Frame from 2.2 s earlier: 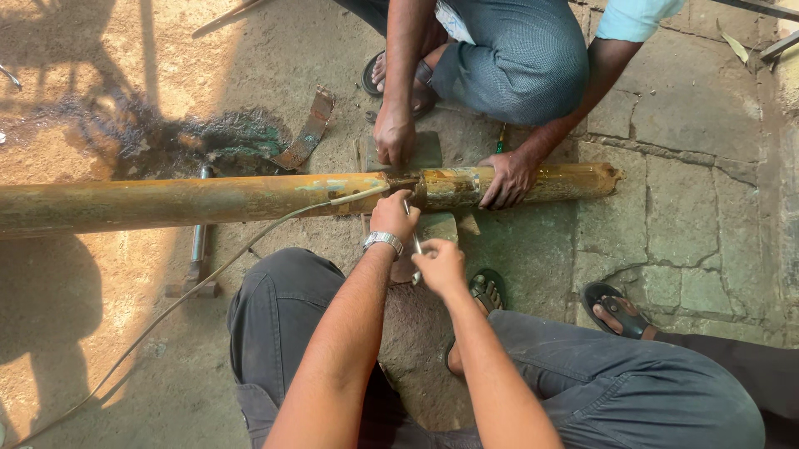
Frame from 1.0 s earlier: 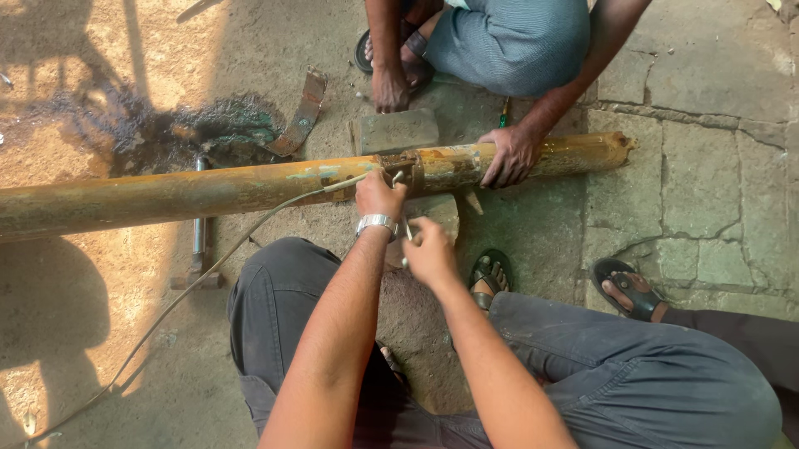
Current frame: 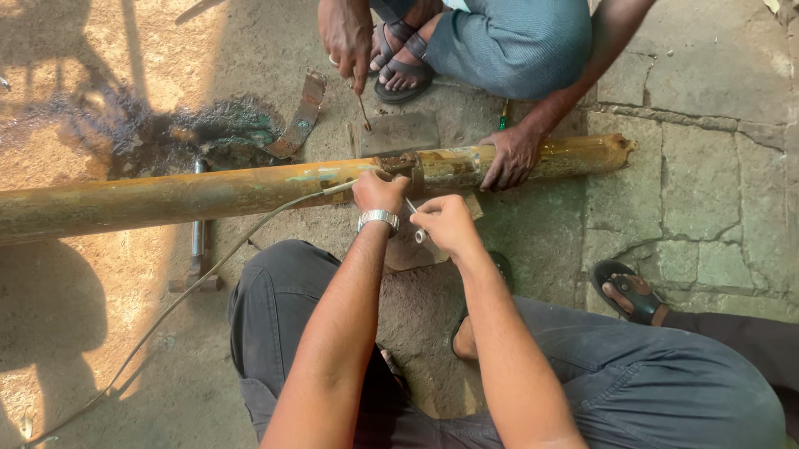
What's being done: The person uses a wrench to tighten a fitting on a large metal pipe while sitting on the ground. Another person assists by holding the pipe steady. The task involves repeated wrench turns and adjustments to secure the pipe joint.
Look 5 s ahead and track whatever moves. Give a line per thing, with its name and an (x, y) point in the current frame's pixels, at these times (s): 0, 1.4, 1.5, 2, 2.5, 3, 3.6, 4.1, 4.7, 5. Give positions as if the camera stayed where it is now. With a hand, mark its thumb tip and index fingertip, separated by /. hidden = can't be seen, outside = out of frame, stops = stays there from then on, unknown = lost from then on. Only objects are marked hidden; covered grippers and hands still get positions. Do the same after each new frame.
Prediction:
silver ring wrench: (412, 208) (401, 233) (397, 234) (394, 238) (402, 231) (396, 239) (421, 209) (399, 239) (415, 213) (400, 233)
left hand: (405, 180)/(391, 181) (398, 188)/(393, 179) (396, 191)/(395, 179) (396, 193)/(397, 182) (400, 185)/(393, 179) (397, 196)/(398, 188) (408, 175)/(401, 175) (399, 187)/(397, 185) (404, 180)/(394, 179) (397, 187)/(393, 182)
right hand: (415, 220)/(416, 218) (404, 248)/(409, 239) (398, 252)/(406, 245) (390, 247)/(397, 247) (406, 247)/(411, 241) (388, 247)/(395, 245) (420, 224)/(426, 225) (395, 245)/(398, 247) (414, 227)/(421, 230) (400, 249)/(408, 245)

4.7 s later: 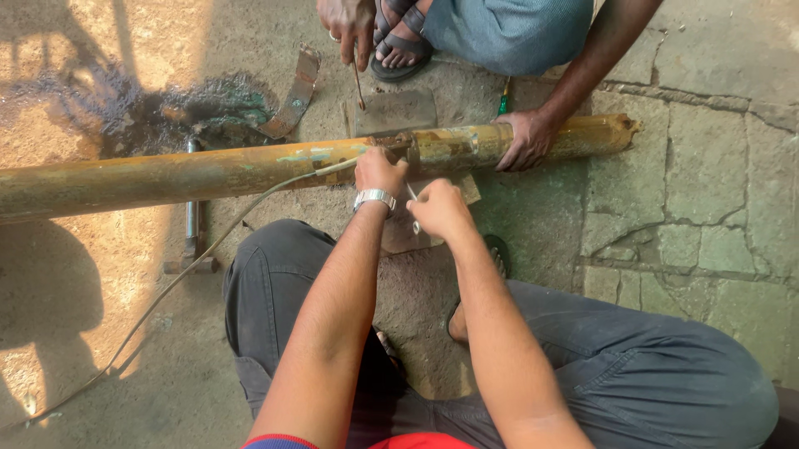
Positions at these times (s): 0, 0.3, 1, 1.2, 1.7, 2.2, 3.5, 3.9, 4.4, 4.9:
silver ring wrench: (412, 195) (397, 215) (390, 216) (389, 216) (391, 212) (395, 216) (407, 205) (398, 157) (408, 114) (414, 109)
left hand: (401, 161)/(391, 161) (394, 168)/(390, 163) (389, 171)/(392, 170) (389, 173)/(391, 172) (393, 168)/(395, 167) (393, 168)/(392, 163) (398, 166)/(390, 162) (393, 162)/(389, 151) (384, 165)/(378, 158) (399, 175)/(394, 165)
right hand: (411, 209)/(418, 212) (397, 232)/(405, 228) (386, 226)/(391, 226) (387, 224)/(391, 225) (386, 222)/(397, 218) (396, 231)/(404, 226) (409, 205)/(413, 189) (412, 166)/(407, 152) (402, 94)/(401, 116) (410, 88)/(407, 111)

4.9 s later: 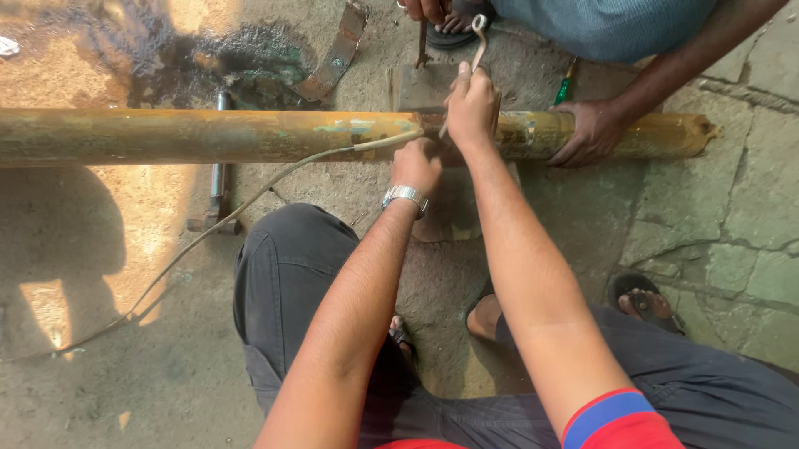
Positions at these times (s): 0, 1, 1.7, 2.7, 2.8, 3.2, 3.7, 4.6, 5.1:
silver ring wrench: (464, 85) (532, 178) (430, 200) (412, 200) (421, 196) (440, 120) (443, 86) (413, 208) (418, 200)
left hand: (436, 155)/(432, 142) (449, 141)/(442, 140) (437, 163)/(427, 160) (424, 153)/(425, 141) (430, 148)/(426, 140) (424, 121)/(426, 136) (433, 129)/(422, 134) (429, 151)/(428, 137) (428, 146)/(426, 140)
right hand: (465, 60)/(457, 86) (547, 160)/(524, 177) (437, 213)/(433, 199) (412, 203)/(411, 204) (420, 198)/(423, 195) (448, 103)/(434, 108) (439, 36)/(441, 67) (409, 218)/(409, 216) (413, 212)/(413, 210)

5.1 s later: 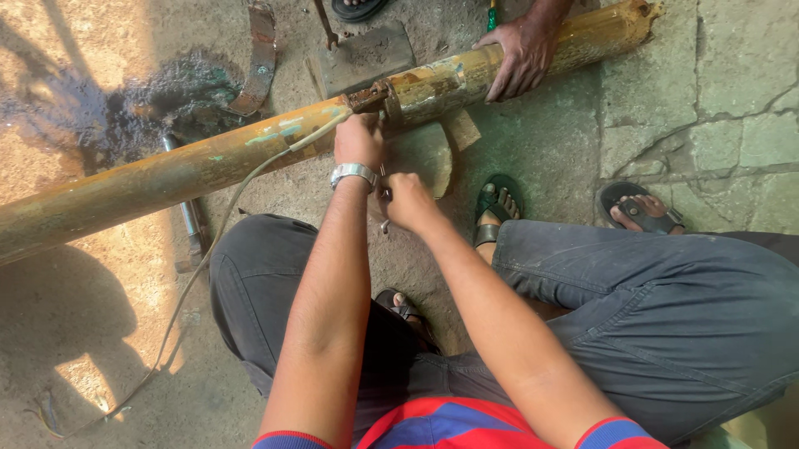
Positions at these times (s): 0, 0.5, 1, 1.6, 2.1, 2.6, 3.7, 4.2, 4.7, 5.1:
silver ring wrench: (383, 178) (365, 68) (361, 71) (378, 97) (387, 187) (385, 188) (396, 164) (380, 121) (363, 78) (389, 171)
right hand: (382, 191)/(383, 189) (347, 35)/(354, 48) (345, 44)/(358, 71) (373, 84)/(376, 112) (384, 201)/(384, 201) (387, 189)/(387, 187) (385, 154)/(386, 149) unknown

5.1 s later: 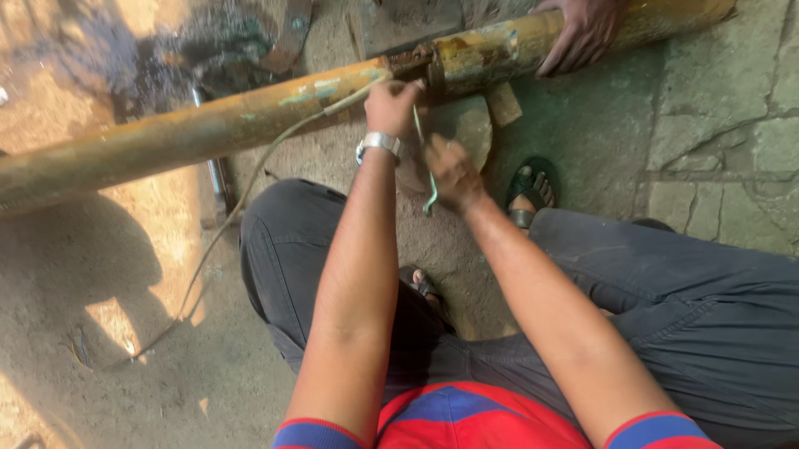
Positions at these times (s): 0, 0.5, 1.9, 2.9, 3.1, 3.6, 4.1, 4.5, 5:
silver ring wrench: (422, 143) (417, 165) (413, 29) (423, 156) (426, 156) (423, 68) (410, 13) (408, 23) (415, 18)
left hand: (416, 90)/(408, 88) (412, 108)/(409, 87) (425, 73)/(416, 77) (413, 97)/(407, 87) (418, 97)/(413, 83) (409, 86)/(409, 85) (421, 77)/(413, 85) (419, 80)/(409, 91) (413, 74)/(407, 88)
right hand: (418, 156)/(418, 152) (418, 167)/(415, 166) (399, 7)/(412, 22) (414, 164)/(413, 144) (418, 166)/(417, 143) (418, 59)/(419, 72) outside/(408, 26) (396, 3)/(403, 32) outside/(405, 22)

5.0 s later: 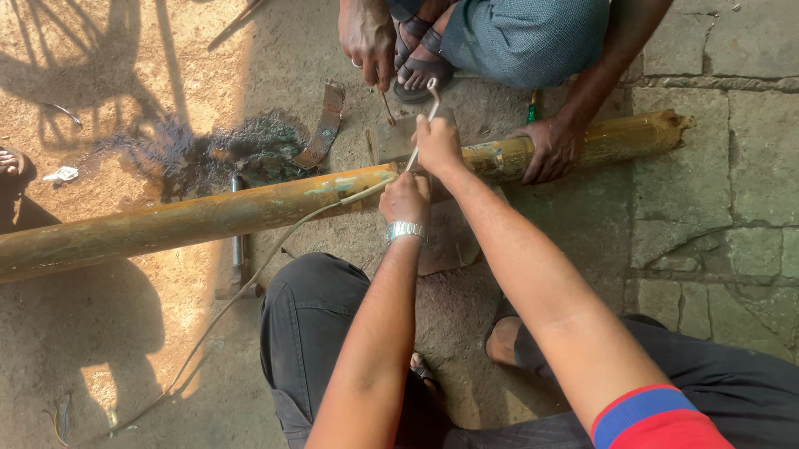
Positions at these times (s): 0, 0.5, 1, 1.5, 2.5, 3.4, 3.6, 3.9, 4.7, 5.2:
silver ring wrench: (422, 135) (420, 245) (414, 252) (418, 248) (432, 117) (515, 187) (510, 191) (514, 202) (518, 229) (513, 239)
left hand: (419, 176)/(413, 186) (417, 190)/(413, 187) (410, 203)/(407, 186) (419, 199)/(416, 183) (424, 186)/(416, 183) stops
right hand: (418, 110)/(414, 137) (416, 250)/(416, 240) (405, 256)/(405, 234) (408, 258)/(413, 232) (433, 94)/(424, 120) (523, 168)/(509, 188) (521, 172)/(507, 193) (524, 182)/(512, 201) (529, 208)/(515, 227) (523, 217)/(509, 236)

